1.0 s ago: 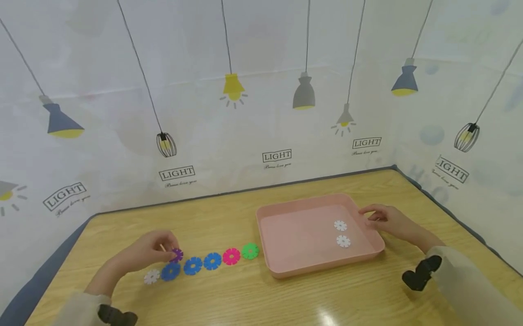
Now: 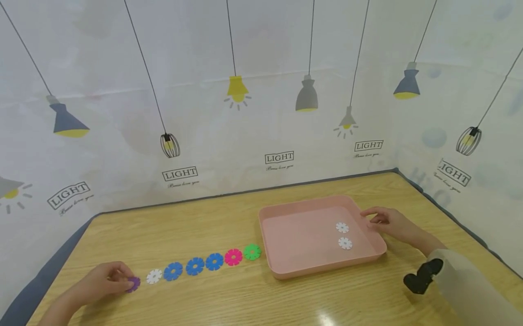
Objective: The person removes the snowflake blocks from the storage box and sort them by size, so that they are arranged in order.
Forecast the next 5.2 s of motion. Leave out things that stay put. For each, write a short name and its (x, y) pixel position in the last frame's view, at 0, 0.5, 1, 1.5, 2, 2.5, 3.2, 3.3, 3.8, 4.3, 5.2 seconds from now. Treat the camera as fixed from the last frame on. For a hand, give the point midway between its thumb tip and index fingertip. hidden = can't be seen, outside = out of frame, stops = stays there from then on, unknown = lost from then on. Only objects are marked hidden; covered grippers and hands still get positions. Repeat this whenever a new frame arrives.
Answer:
white snowflake block: (345, 243) (345, 243) (345, 243) (345, 243) (345, 243) (345, 243) (332, 248) (328, 246) (299, 231) (231, 228) (114, 288)
left hand: (139, 276) (162, 250) (249, 220) (310, 220) (334, 228) (344, 239) (330, 243) (328, 240) (301, 225) (236, 224) (123, 278)

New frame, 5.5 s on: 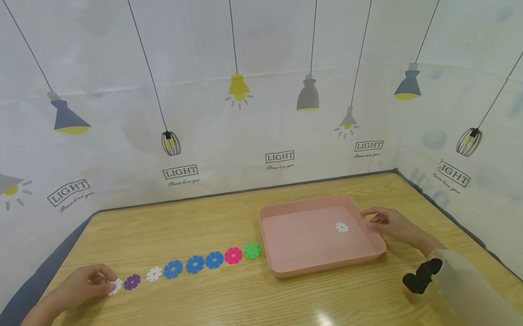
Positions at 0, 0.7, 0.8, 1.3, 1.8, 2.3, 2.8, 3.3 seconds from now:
white snowflake block: (342, 227) (342, 227) (342, 227) (342, 227) (342, 227) (342, 228) (328, 241) (317, 236)
left hand: (124, 276) (195, 229) (220, 222) (304, 213) (333, 220) (345, 231) (328, 236) (317, 234)

